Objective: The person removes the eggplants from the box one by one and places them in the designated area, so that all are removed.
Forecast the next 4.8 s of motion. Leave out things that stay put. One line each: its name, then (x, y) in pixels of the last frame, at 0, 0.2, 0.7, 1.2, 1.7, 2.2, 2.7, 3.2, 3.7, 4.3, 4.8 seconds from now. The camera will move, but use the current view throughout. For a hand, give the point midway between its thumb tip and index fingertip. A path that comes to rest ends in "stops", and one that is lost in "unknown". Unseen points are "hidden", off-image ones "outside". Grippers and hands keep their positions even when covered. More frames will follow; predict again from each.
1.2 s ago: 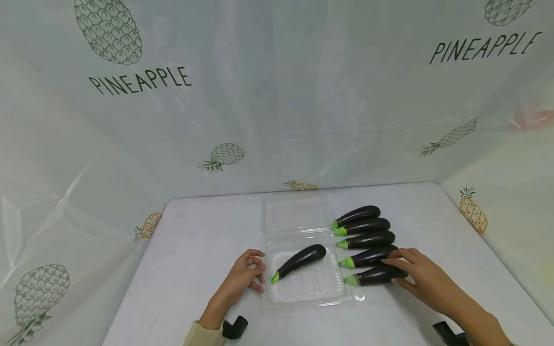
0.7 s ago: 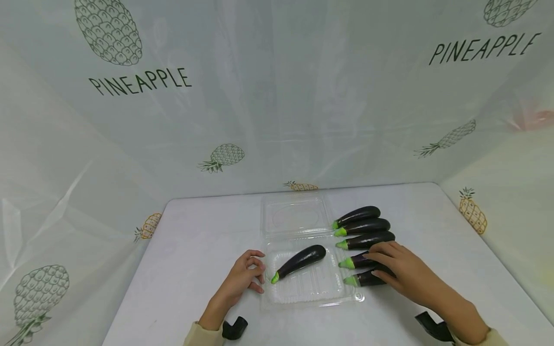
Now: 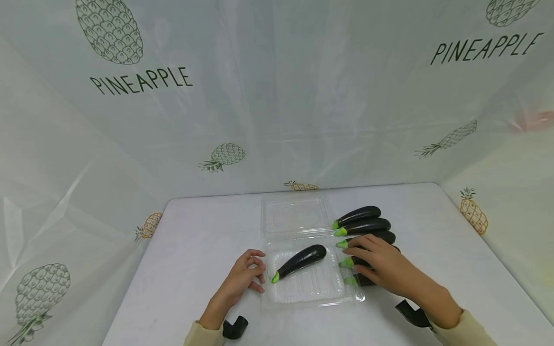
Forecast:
dark purple eggplant with green stem: (301, 259) (301, 259) (301, 259) (301, 259) (301, 259) (301, 260) (301, 260) (301, 261) (301, 266) (305, 267) (312, 261)
right hand: (352, 265) (347, 263) (338, 262) (330, 261) (324, 260) (319, 259) (317, 260) (316, 263) (319, 265) (322, 264) (334, 260)

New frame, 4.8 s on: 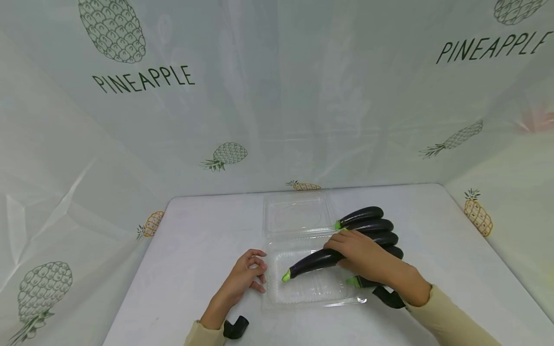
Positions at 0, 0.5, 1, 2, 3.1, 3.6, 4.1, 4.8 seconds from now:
dark purple eggplant with green stem: (314, 261) (329, 259) (345, 263) (365, 278) (387, 286) (395, 290) (401, 296) (392, 291)
right hand: (336, 260) (351, 260) (369, 263) (388, 278) (412, 291) (420, 294) (425, 301) (416, 297)

